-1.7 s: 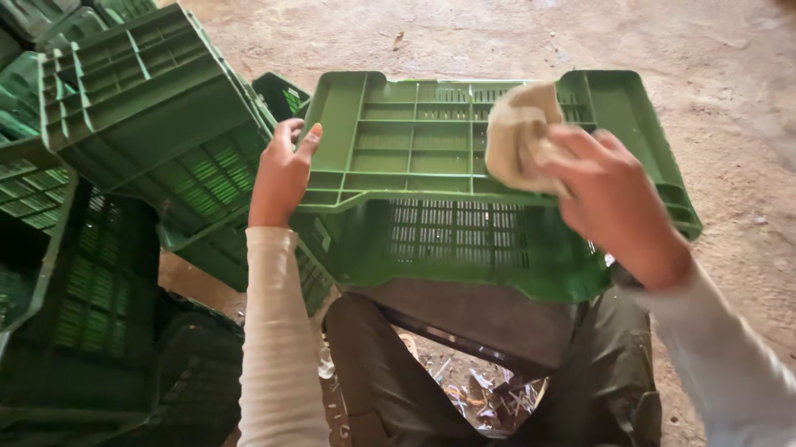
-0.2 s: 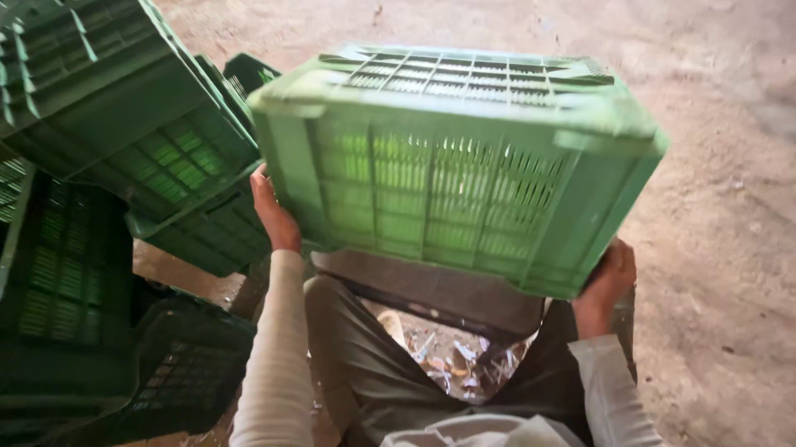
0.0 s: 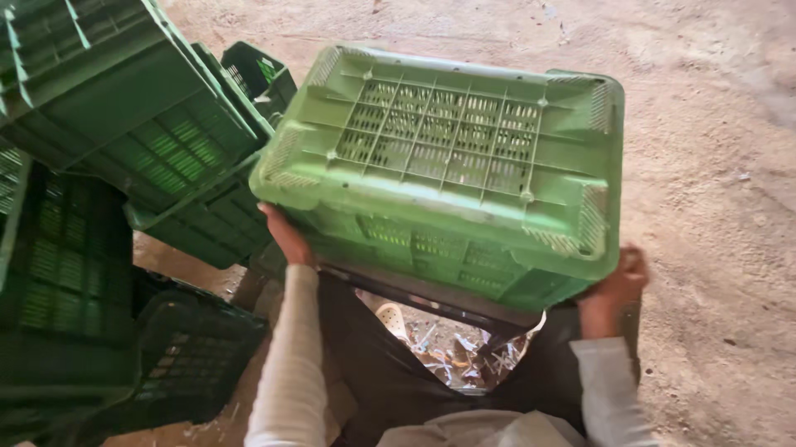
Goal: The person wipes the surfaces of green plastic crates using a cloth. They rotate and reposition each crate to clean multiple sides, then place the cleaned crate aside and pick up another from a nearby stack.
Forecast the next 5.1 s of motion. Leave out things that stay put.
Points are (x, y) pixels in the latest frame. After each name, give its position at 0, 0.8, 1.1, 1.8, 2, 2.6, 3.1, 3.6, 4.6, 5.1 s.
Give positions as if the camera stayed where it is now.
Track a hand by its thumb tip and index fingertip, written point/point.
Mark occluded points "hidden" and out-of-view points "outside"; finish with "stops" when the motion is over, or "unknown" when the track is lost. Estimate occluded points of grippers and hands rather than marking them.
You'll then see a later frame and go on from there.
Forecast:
green plastic crate: (442, 174) (448, 173) (456, 171) (468, 125) (459, 132) (447, 161) (456, 165) (447, 163) (454, 165) (455, 156)
beige cloth: hidden (549, 161) (663, 126) (670, 161) (641, 207) (615, 148) (596, 104) (612, 172) (542, 50) (522, 175)
left hand: (261, 204)/(276, 184) (433, 135)/(406, 103) (349, 89)/(334, 83) (271, 58)/(287, 69) (271, 130)/(284, 131) (265, 200)/(283, 188) (393, 143)/(366, 107) (368, 141)/(354, 116) (372, 138)/(352, 116) (361, 144)/(351, 115)
right hand: (621, 243)/(616, 249) (573, 184)/(574, 168) (672, 156)/(687, 140) (651, 187)/(677, 164) (620, 213)/(643, 198) (607, 189)/(622, 168) (621, 132)/(626, 131) (610, 226)/(621, 191) (543, 75)/(536, 51) (550, 202)/(513, 191)

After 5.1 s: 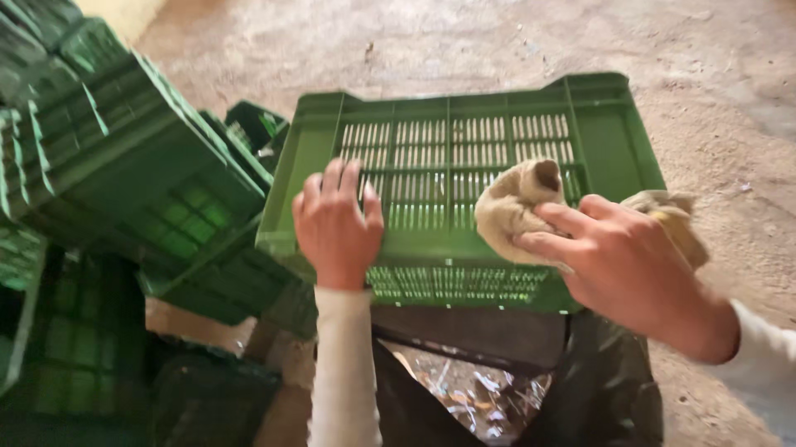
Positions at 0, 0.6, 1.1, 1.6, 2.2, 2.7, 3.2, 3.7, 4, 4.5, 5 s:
green plastic crate: (460, 196) (457, 208) (451, 203) (449, 206) (456, 205) (457, 206) (452, 202) (448, 196) stops
beige cloth: (529, 211) (525, 100) (538, 201) (495, 88) (485, 251) (478, 113) (471, 182) (459, 168) (426, 109) (435, 158) (403, 132)
left hand: (368, 191)/(356, 164) (369, 192)/(357, 163) (362, 190)/(355, 161) (373, 188)/(356, 163) (372, 182)/(354, 167) (369, 179)/(354, 158) (400, 157)/(391, 135) (396, 158)/(387, 138) (395, 158)/(385, 140) (374, 160)/(375, 143) (358, 136)/(367, 127)
right hand: (559, 236)/(522, 227) (521, 85)/(533, 75) (545, 228)/(546, 205) (480, 80)/(485, 59) (496, 264)/(472, 267) (475, 108)/(469, 91) (492, 213)/(467, 198) (475, 177)/(459, 158) (419, 109)/(427, 100) (447, 194)/(432, 180) (395, 126)/(405, 113)

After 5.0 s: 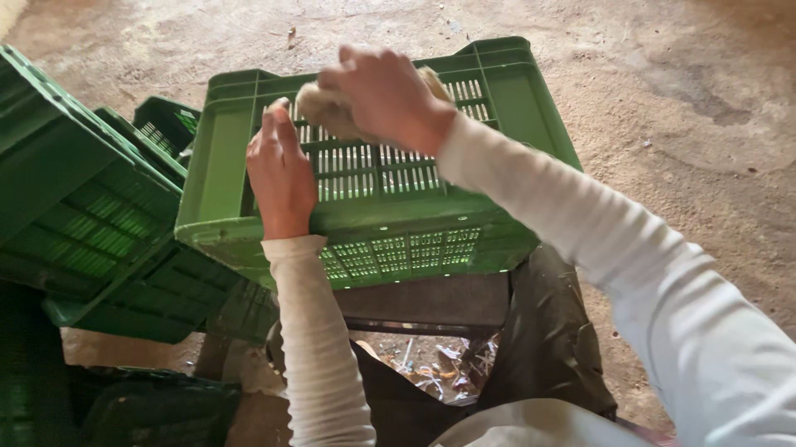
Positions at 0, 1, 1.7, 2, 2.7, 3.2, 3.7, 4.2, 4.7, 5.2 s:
beige cloth: (330, 108) (331, 113) (294, 81) (282, 127) (232, 107) (230, 152) (374, 178) (394, 161) (444, 168) (273, 143)
left hand: (278, 115)/(291, 106) (271, 116)/(263, 99) (247, 121)/(226, 112) (198, 123)/(212, 126) (185, 123)/(205, 121) (118, 132)/(156, 119) (154, 125)/(198, 129) (176, 119)/(205, 132) (183, 120)/(207, 148) (180, 116)/(201, 116)
right hand: (320, 102)/(329, 88) (326, 149)/(302, 136) (285, 85)/(287, 62) (295, 160)/(269, 147) (211, 106)/(207, 91) (255, 189)/(211, 197) (408, 184)/(384, 202) (382, 197)/(364, 191) (472, 198)/(449, 194) (266, 160)/(239, 156)

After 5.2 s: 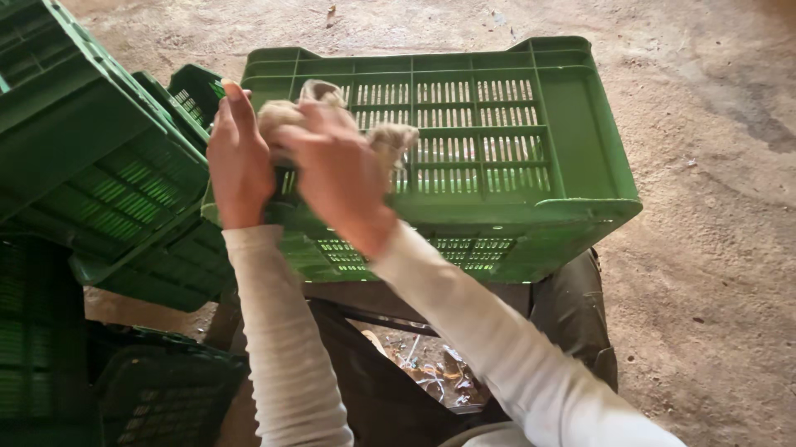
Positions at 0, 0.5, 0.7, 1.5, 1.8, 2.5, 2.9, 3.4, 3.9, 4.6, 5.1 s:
green plastic crate: (423, 164) (428, 165) (424, 164) (422, 159) (423, 165) (411, 167) (421, 169) (428, 170) (438, 176) (437, 167) (430, 167)
beige cloth: (317, 124) (332, 96) (439, 91) (318, 66) (407, 73) (492, 47) (322, 79) (333, 172) (294, 67) (331, 188) (510, 189)
left hand: (229, 87)/(246, 88) (244, 95)/(245, 105) (275, 105)/(260, 107) (370, 128)/(333, 101) (366, 122)/(326, 98) (373, 126)/(325, 101) (324, 94)/(255, 61) (226, 87)/(257, 79) (202, 114)/(224, 121) (125, 148)/(170, 106) (169, 112)/(213, 112)
right hand: (308, 141)/(281, 134) (324, 103)/(329, 108) (447, 78)/(438, 73) (323, 82)/(306, 79) (397, 59)/(405, 76) (488, 41)/(478, 19) (295, 90)/(273, 70) (394, 178)/(355, 199) (286, 42)/(292, 68) (358, 210)/(322, 212) (522, 229)/(519, 223)

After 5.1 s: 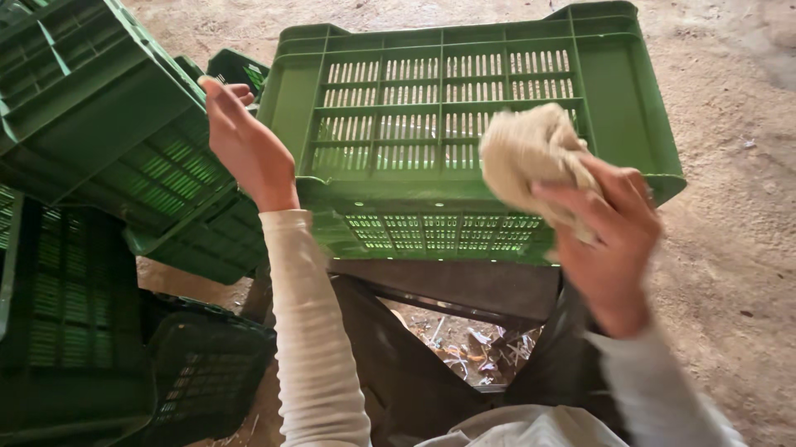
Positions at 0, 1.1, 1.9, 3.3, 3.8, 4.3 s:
green plastic crate: (454, 143) (462, 139) (457, 141) (506, 145) (484, 133) (458, 108)
beige cloth: (535, 159) (698, 202) (644, 175) (532, 59) (534, 256) (621, 174)
left hand: (209, 88)/(247, 91) (251, 75)/(270, 101) (255, 79)/(268, 105) (317, 181)/(311, 177) (301, 144)/(304, 155) (297, 210)/(308, 183)
right hand: (546, 199)/(543, 191) (692, 251)/(718, 239) (656, 193)/(660, 188) (511, 133)/(511, 101) (537, 292)/(537, 269) (674, 111)/(648, 95)

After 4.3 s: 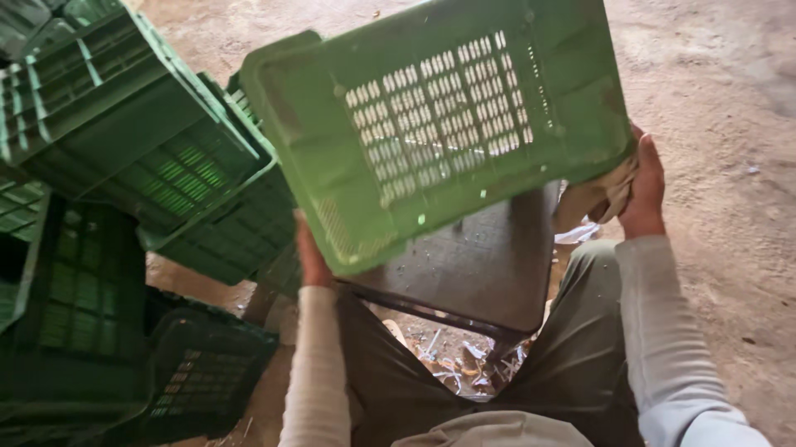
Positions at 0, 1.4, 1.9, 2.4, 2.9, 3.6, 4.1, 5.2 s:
green plastic crate: (442, 124) (452, 136) (451, 127) (456, 139) (459, 145) (449, 166) (478, 171) (431, 134)
beige cloth: (599, 192) (612, 104) (464, 91) (386, 75) (459, 192) (621, 210) (635, 245) (525, 185)
left hand: (288, 214)/(302, 189) (251, 120)/(271, 147) (245, 128)/(265, 145) (250, 140)/(259, 153) (250, 152)/(265, 161) (289, 243)/(316, 233) (283, 212)/(305, 189) (415, 205)/(448, 183)
right hand: (648, 134)/(624, 118) (605, 108)/(606, 69) (417, 131)/(398, 119) (352, 16)/(341, 3) (438, 215)/(436, 199) (680, 242)/(671, 209) (668, 254)/(680, 246) (523, 198)/(527, 170)

